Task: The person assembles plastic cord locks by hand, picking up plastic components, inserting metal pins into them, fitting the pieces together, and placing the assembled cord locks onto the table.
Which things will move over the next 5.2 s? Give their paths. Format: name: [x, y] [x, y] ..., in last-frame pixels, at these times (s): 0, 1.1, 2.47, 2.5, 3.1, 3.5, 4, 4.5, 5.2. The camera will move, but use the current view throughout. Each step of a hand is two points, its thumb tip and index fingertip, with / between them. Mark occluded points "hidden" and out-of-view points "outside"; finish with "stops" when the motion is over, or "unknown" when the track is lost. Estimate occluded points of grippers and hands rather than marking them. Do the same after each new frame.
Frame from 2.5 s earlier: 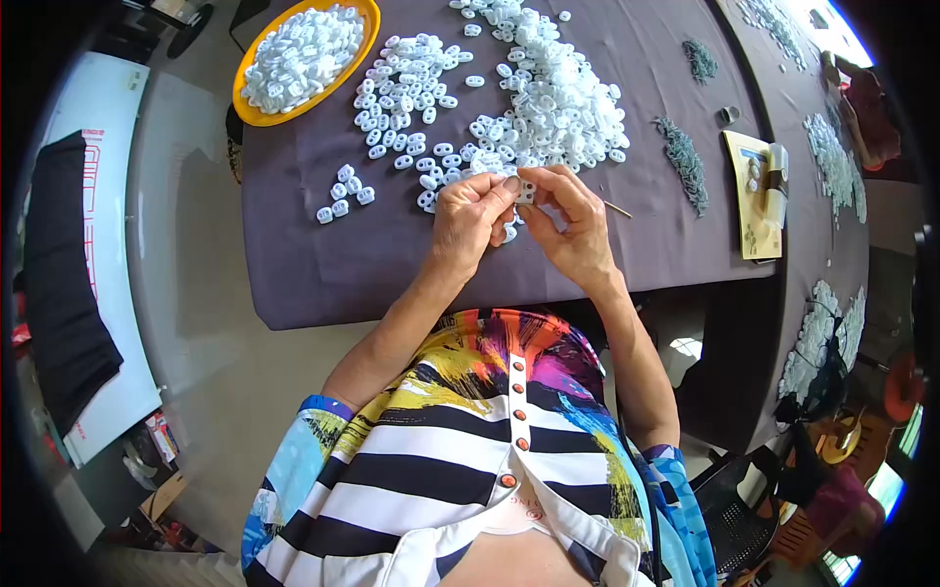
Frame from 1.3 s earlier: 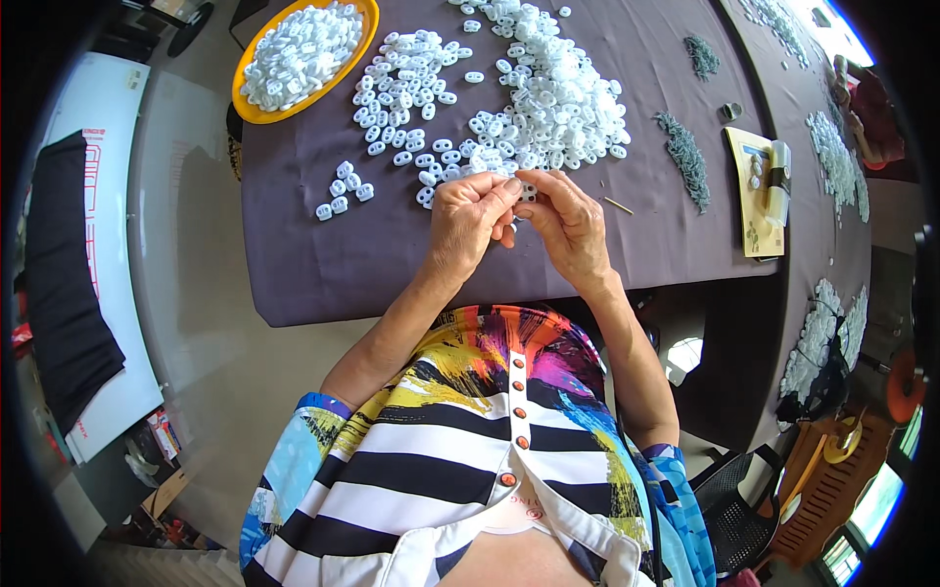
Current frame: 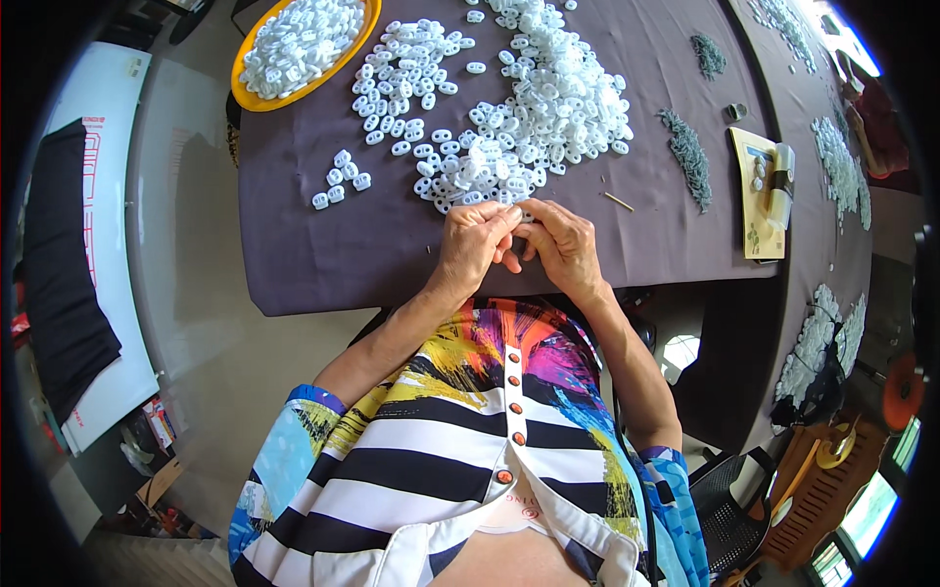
white plastic cord lock: [526, 217] [389, 197] [372, 192] stops
left hand: [517, 208]/[516, 234] [382, 188]/[382, 212] [468, 104]/[473, 98] [475, 103]/[479, 97] [486, 113]/[483, 107] [487, 107]/[482, 103] [521, 183]/[514, 185] [521, 188]/[523, 183] [574, 192]/[576, 189]
right hand: [524, 227]/[520, 208] [671, 127]/[670, 123] [668, 131]/[667, 128] [667, 132]/[666, 129] [653, 158]/[654, 145] [656, 159]/[658, 144] [645, 161]/[647, 159] [643, 162]/[645, 159] [581, 192]/[583, 183]

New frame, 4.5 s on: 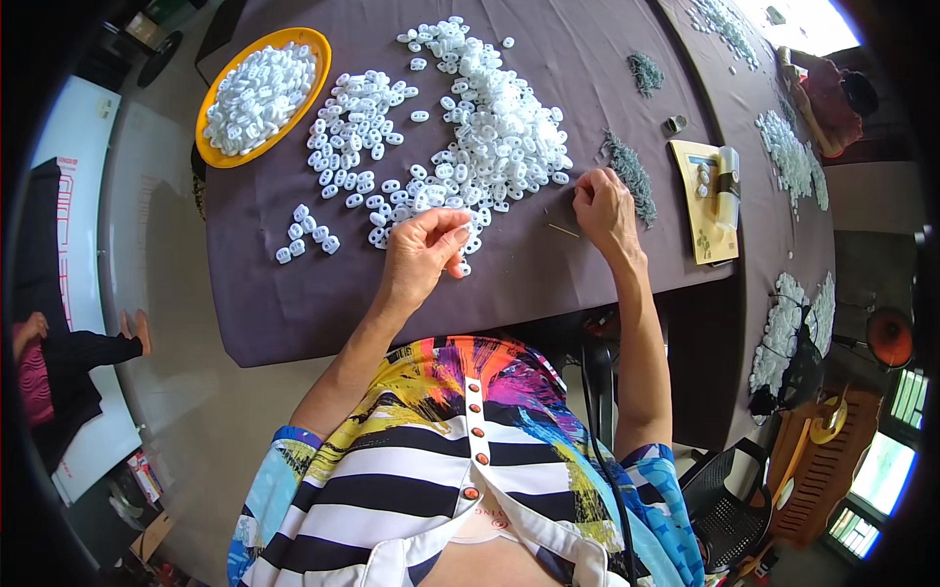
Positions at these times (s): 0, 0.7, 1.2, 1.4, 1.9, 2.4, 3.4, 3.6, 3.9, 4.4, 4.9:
white cord lock plunger: [467, 225] hidden hidden hidden hidden hidden hidden hidden [506, 225] stops
small metal spring pin: hidden hidden hidden hidden hidden hidden hidden hidden [549, 211] [510, 225] [508, 228]
left hand: [467, 229]/[469, 224] [517, 228]/[519, 225] [511, 221]/[511, 227] [513, 224]/[512, 232] [513, 220]/[514, 231] [509, 228]/[509, 229] [504, 225]/[504, 225] [499, 223]/[499, 226] [502, 223]/[503, 222] [497, 225]/[502, 223] [491, 227]/[496, 216]
right hand: [585, 188]/[587, 185] [523, 227]/[525, 217] [520, 227]/[526, 208] [522, 228]/[526, 210] [518, 227]/[527, 206] [525, 227]/[534, 211] [521, 226]/[527, 215] [583, 200]/[587, 189] [561, 216]/[567, 200] [516, 226]/[512, 225] [516, 230]/[510, 230]

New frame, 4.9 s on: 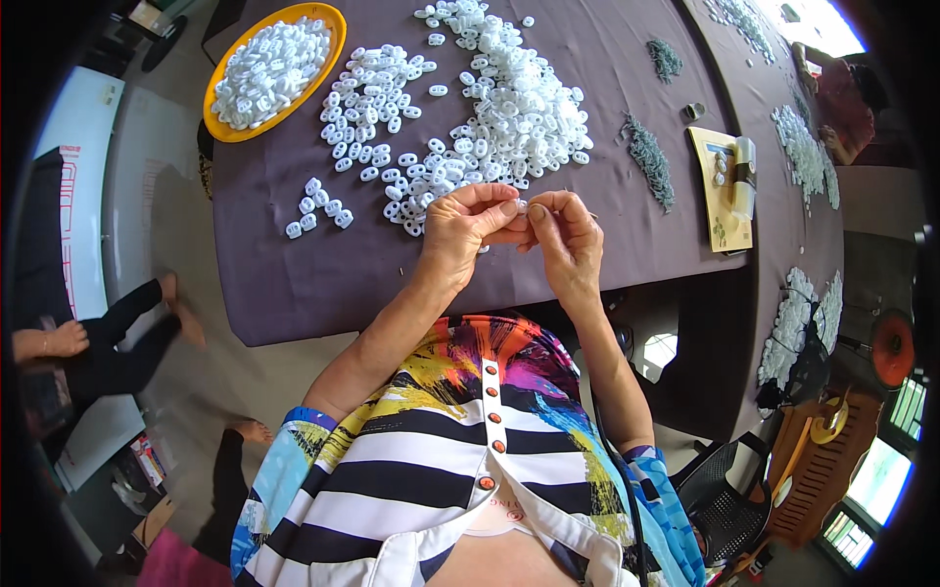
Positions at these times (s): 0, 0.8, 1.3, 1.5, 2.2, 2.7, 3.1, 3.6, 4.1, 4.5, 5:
white cord lock plunger: [521, 207] [521, 224] [511, 230] [502, 229] [404, 237] [426, 222] [464, 210] [477, 213] [476, 212] [475, 209] hidden
white cord lock housing: hidden hidden hidden hidden hidden [447, 177] [483, 190] [491, 191] [482, 197] stops
left hand: [510, 203]/[516, 192] [513, 217]/[516, 201] [509, 221]/[510, 210] [497, 220]/[495, 209] [393, 230]/[397, 230] [419, 213]/[423, 216] [454, 202]/[458, 202] [470, 207]/[474, 207] [470, 205]/[473, 208] [472, 198]/[475, 203] [473, 192]/[483, 194]
right hand: [536, 206]/[529, 207] [533, 213]/[526, 216] [522, 221]/[517, 226] [514, 220]/[509, 226] [454, 187]/[442, 177] [458, 181]/[451, 170] [492, 196]/[483, 176] [502, 195]/[492, 179] [494, 202]/[485, 183] stops

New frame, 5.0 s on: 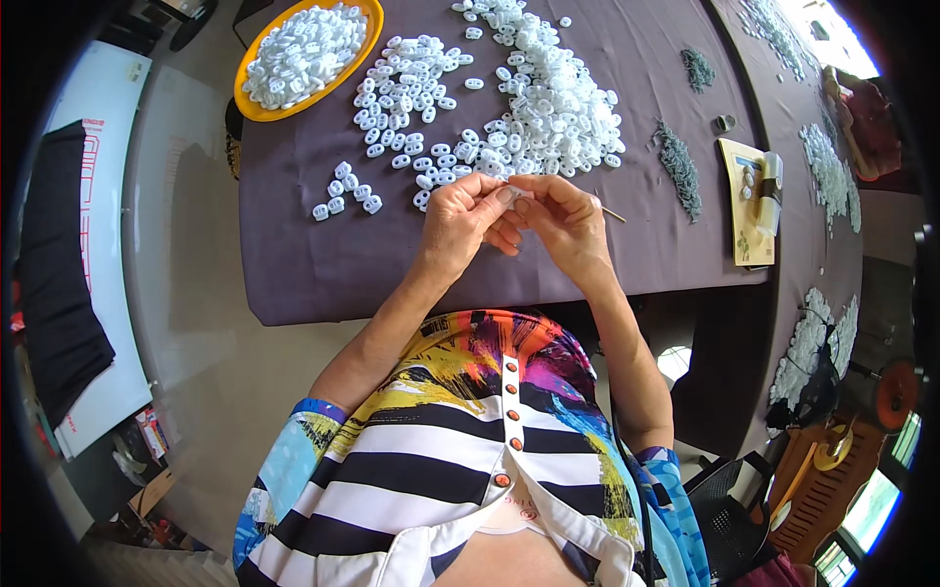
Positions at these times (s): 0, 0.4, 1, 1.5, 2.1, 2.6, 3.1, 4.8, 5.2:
white cord lock housing: [513, 195] [516, 194] [520, 197] [524, 200] [525, 229] [517, 233] [420, 211] hidden hidden
left hand: [506, 187]/[516, 189] [507, 179]/[516, 187] [510, 183]/[517, 197] [513, 190]/[520, 202] [516, 222]/[522, 242] [509, 225]/[515, 246] [414, 206]/[418, 222] [434, 210]/[432, 198] [433, 209]/[424, 205]
right hand: [522, 201]/[512, 181] [503, 210]/[507, 176] [516, 209]/[514, 180] [523, 211]/[519, 189] [521, 242]/[522, 222] [515, 242]/[518, 224] [660, 173]/[661, 172] [660, 183]/[664, 185] [670, 184]/[670, 185]

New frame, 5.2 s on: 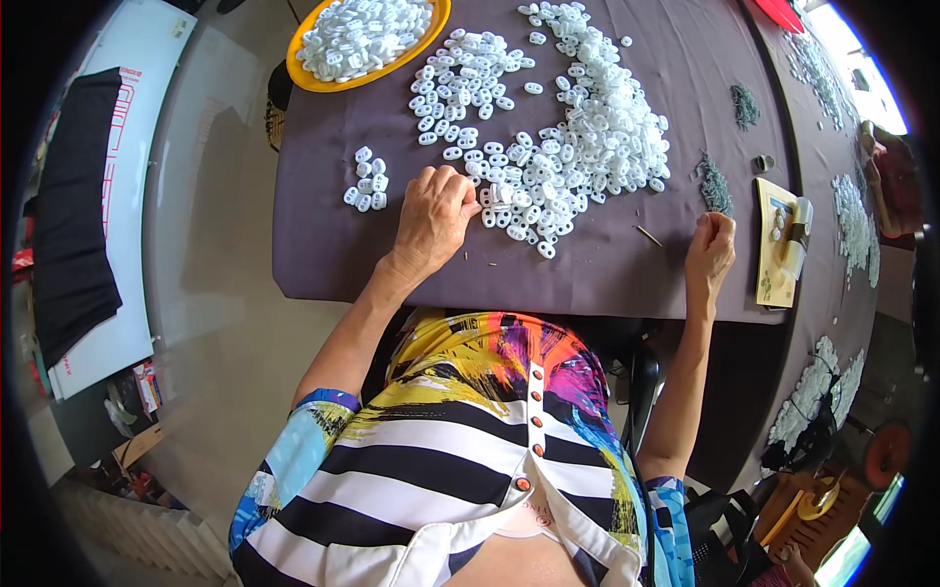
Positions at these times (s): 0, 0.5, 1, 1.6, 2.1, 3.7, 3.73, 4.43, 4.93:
white cord lock plunger: hidden [534, 214] [551, 218] [553, 221] stops
left hand: [478, 205]/[470, 200] [524, 211]/[530, 205] [551, 216]/[550, 208] [550, 213]/[555, 212] [551, 216]/[553, 218] stops
right hand: [707, 217]/[707, 218] [565, 221]/[563, 203] [562, 215]/[561, 210] [569, 215]/[563, 203] [564, 219]/[563, 199] [574, 227]/[565, 220] [575, 227]/[567, 219] [578, 225]/[572, 215] [580, 221]/[574, 199]

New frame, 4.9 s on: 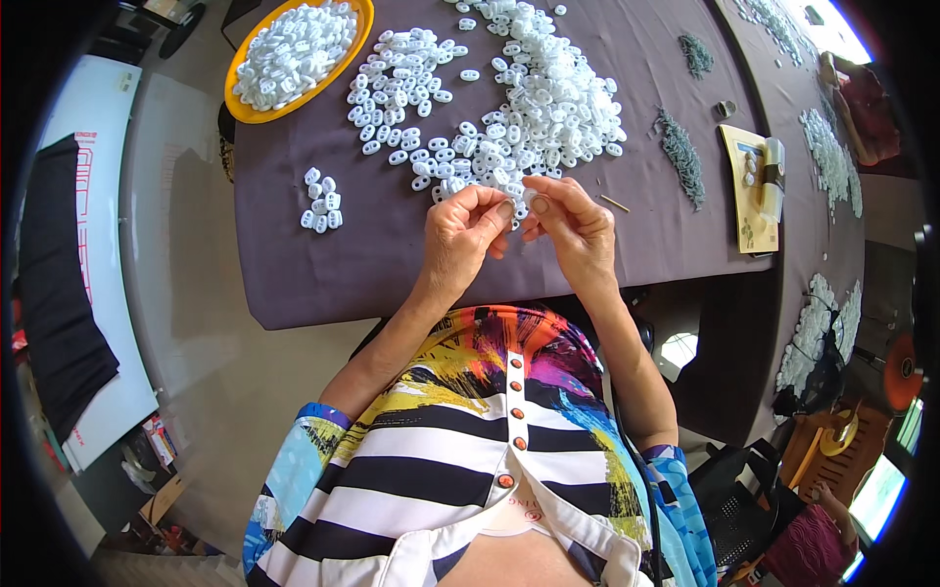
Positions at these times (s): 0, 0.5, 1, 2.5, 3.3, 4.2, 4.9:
white cord lock housing: [527, 195] [519, 193] [519, 188] [520, 206] [506, 245] [377, 216] [360, 211]
left hand: [511, 204]/[511, 205] [512, 203]/[516, 205] [505, 188]/[513, 188] [510, 191]/[515, 208] [496, 236]/[496, 255] [369, 209]/[368, 226] [512, 196]/[506, 196]
right hand: [535, 201]/[525, 180] [529, 204]/[520, 188] [519, 207]/[521, 172] [516, 217]/[513, 194] [502, 255]/[501, 237] [664, 157]/[662, 151] [650, 165]/[653, 166]

